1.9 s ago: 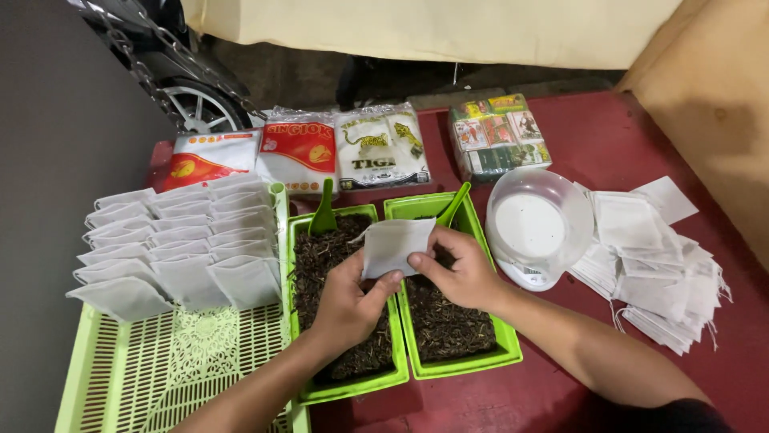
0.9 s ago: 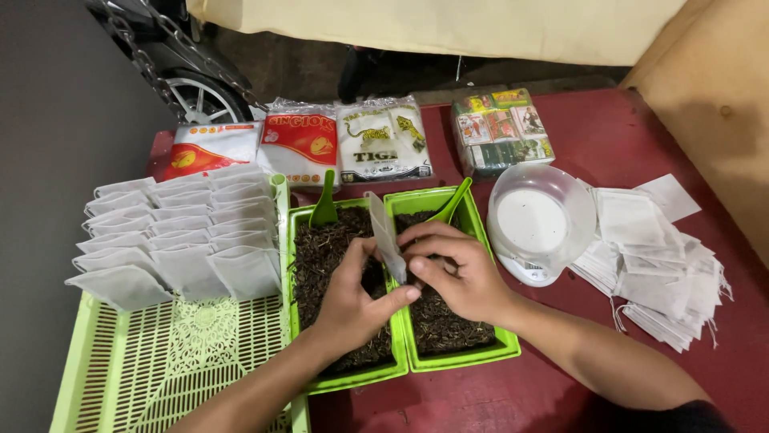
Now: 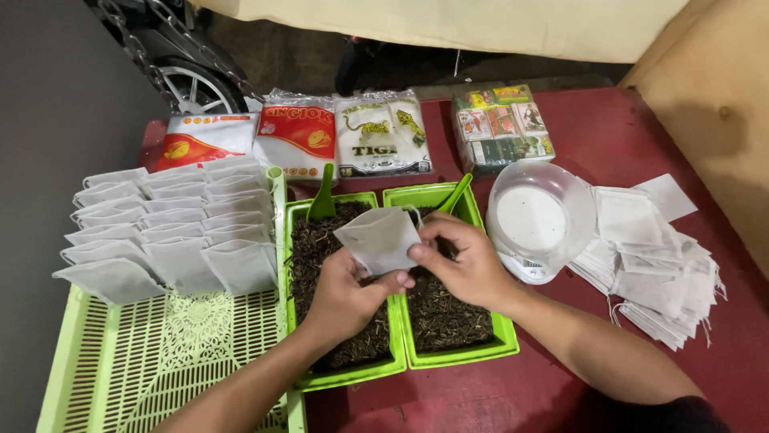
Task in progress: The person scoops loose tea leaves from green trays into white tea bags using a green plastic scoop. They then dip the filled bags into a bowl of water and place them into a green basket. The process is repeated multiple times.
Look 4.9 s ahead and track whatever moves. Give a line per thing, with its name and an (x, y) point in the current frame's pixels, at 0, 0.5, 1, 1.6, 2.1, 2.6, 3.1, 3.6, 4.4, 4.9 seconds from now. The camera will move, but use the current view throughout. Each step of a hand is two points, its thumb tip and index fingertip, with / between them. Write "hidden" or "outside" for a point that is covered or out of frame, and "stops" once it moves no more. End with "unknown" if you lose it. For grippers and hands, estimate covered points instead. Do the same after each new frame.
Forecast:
white filled tea bag: (379, 239) (378, 242) (381, 238) (406, 237) (405, 241) (411, 256) (412, 261) (429, 262) (416, 269) (424, 267)
left hand: (409, 278)/(405, 268) (412, 279)/(406, 271) (396, 259)/(393, 266) (407, 272)/(401, 254) (403, 268)/(401, 258) (403, 277)/(404, 279) (408, 292)/(397, 292) (414, 281)/(407, 260) (404, 260)/(407, 265) (407, 266)/(413, 277)
right hand: (410, 246)/(414, 246) (412, 244)/(412, 242) (421, 236)/(416, 239) (409, 250)/(402, 243) (435, 237)/(442, 206) (419, 249)/(414, 230) (417, 256)/(408, 249) (421, 257)/(427, 260) (409, 274)/(420, 263) (411, 278)/(434, 277)

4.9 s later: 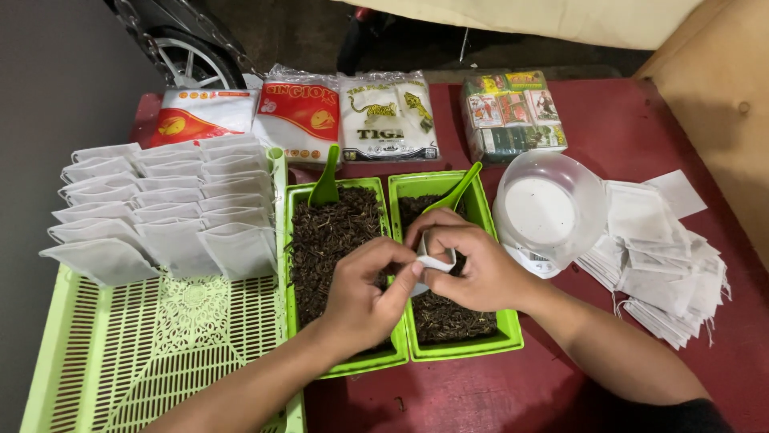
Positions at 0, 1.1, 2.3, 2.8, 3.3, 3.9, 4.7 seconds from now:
white filled tea bag: (433, 260) (432, 256) (420, 261) (427, 269) (424, 268) (419, 276) (420, 264)
left hand: (415, 259)/(421, 270) (419, 260)/(417, 273) (401, 248)/(407, 250) (415, 261)/(418, 263) (413, 260)/(416, 260) (417, 265)/(419, 255) (414, 268)/(415, 255)
right hand: (418, 271)/(442, 270) (416, 272)/(427, 264) (441, 223)/(422, 245) (439, 263)/(424, 280) (441, 261)/(420, 268) (426, 263)/(418, 281) (435, 231)/(428, 244)

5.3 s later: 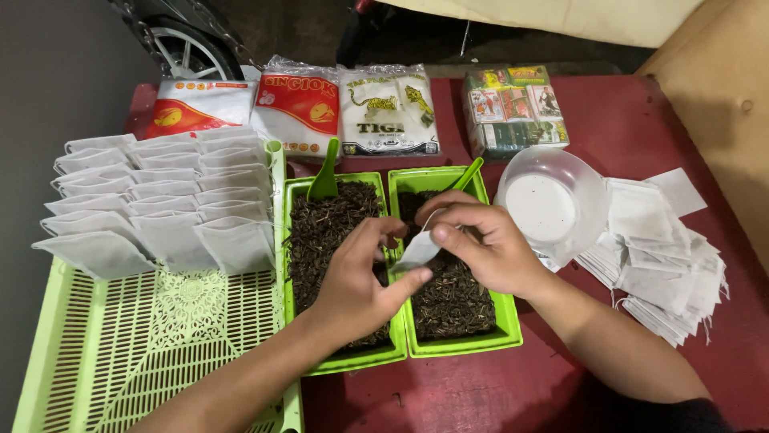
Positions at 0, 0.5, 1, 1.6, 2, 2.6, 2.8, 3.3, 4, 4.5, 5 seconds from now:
white filled tea bag: (417, 251) (417, 238) (424, 226) (358, 238) (201, 264) (200, 254) (193, 246) (173, 258) (180, 255) (173, 258) (177, 243)
left hand: (423, 273)/(403, 230) (423, 268)/(421, 251) (416, 251)/(417, 247) (351, 300)/(347, 255) (198, 302)/(198, 276) (195, 283)/(189, 256) (193, 282)/(189, 255) (186, 287)/(173, 260) (174, 288)/(148, 276) (181, 298)/(170, 301) (184, 294)/(185, 290)
right hand: (437, 230)/(428, 242) (434, 229)/(445, 167) (423, 251)/(412, 216) (369, 257)/(376, 221) (222, 296)/(206, 237) (246, 239)/(226, 215) (236, 237)/(213, 214) (177, 254)/(168, 242) (196, 244)/(196, 235) (187, 256)/(176, 240) (193, 318)/(198, 309)

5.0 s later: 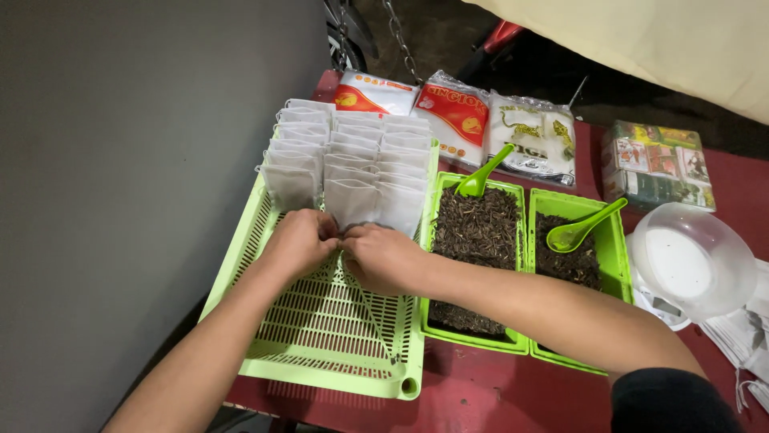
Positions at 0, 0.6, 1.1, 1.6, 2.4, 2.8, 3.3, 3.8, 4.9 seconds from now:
white empty drawstring tea bag: outside outside outside outside outside outside outside outside (626, 250)
left hand: (336, 242)/(335, 240) (342, 246)/(339, 243) (344, 247)/(337, 250) (347, 266)/(342, 252) (743, 364)/(756, 331) outside (768, 321)/(767, 306) (762, 313)/(764, 309) (668, 252)/(642, 247)
right hand: (346, 262)/(347, 257) (352, 261)/(351, 251) (349, 261)/(348, 248) (354, 269)/(353, 252) outside outside outside outside (688, 227)/(711, 204)

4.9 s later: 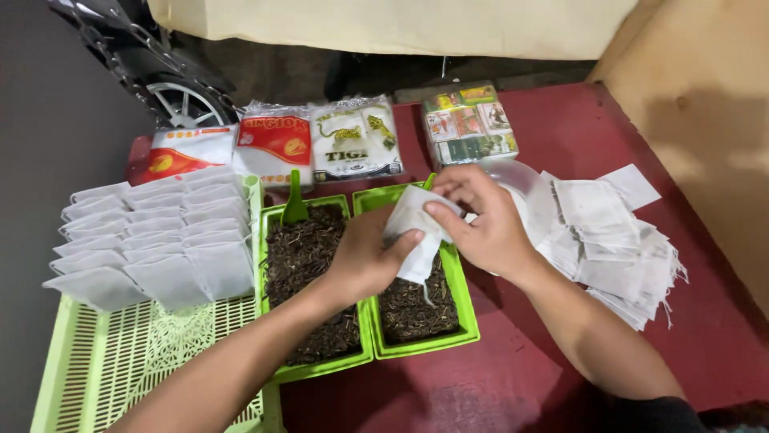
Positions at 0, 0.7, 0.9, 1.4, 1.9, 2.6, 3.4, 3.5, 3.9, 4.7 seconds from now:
white empty drawstring tea bag: (418, 231) (655, 191) (659, 190) (643, 185) (605, 183) (360, 268) (336, 257) (337, 260) (333, 275) (327, 280)
white speckled empty tea bag: hidden (614, 222) (621, 223) (606, 233) (600, 234) (591, 236) stops
left hand: (423, 231)/(417, 228) (604, 184)/(589, 208) (606, 183)/(592, 209) (578, 172)/(574, 193) (534, 170)/(539, 192) (349, 281)/(373, 236) (361, 257)/(359, 246) (363, 263)/(349, 241) (366, 266)/(359, 277) (369, 272)/(363, 280)
right hand: (429, 204)/(436, 178) (629, 199)/(624, 207) (638, 195)/(636, 211) (605, 205)/(609, 197) (571, 214)/(572, 190) (397, 229)/(396, 204) (384, 250)/(385, 248) (386, 252)/(386, 250) (378, 262)/(377, 249) (368, 276)/(368, 253)

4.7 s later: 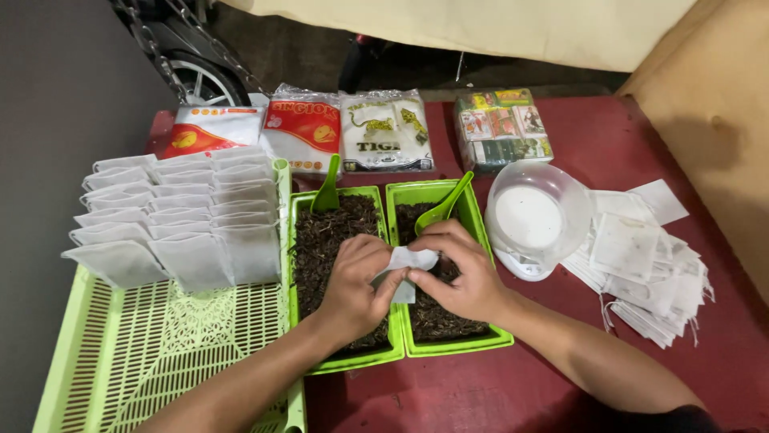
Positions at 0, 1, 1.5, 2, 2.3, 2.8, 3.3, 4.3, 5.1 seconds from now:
left hand: (406, 267)/(399, 275) (403, 269)/(391, 279) (403, 273)/(401, 277) (402, 270)/(401, 268) (398, 265)/(402, 268) (401, 267)/(391, 273) (408, 271)/(395, 278) (404, 272)/(386, 216) (402, 274)/(398, 236)
right hand: (409, 270)/(410, 246) (406, 278)/(403, 256) (410, 275)/(408, 266) (408, 270)/(408, 250) (410, 266)/(410, 256) (410, 266)/(406, 239) (408, 274)/(408, 260) (424, 298)/(395, 257) (425, 324)/(393, 258)

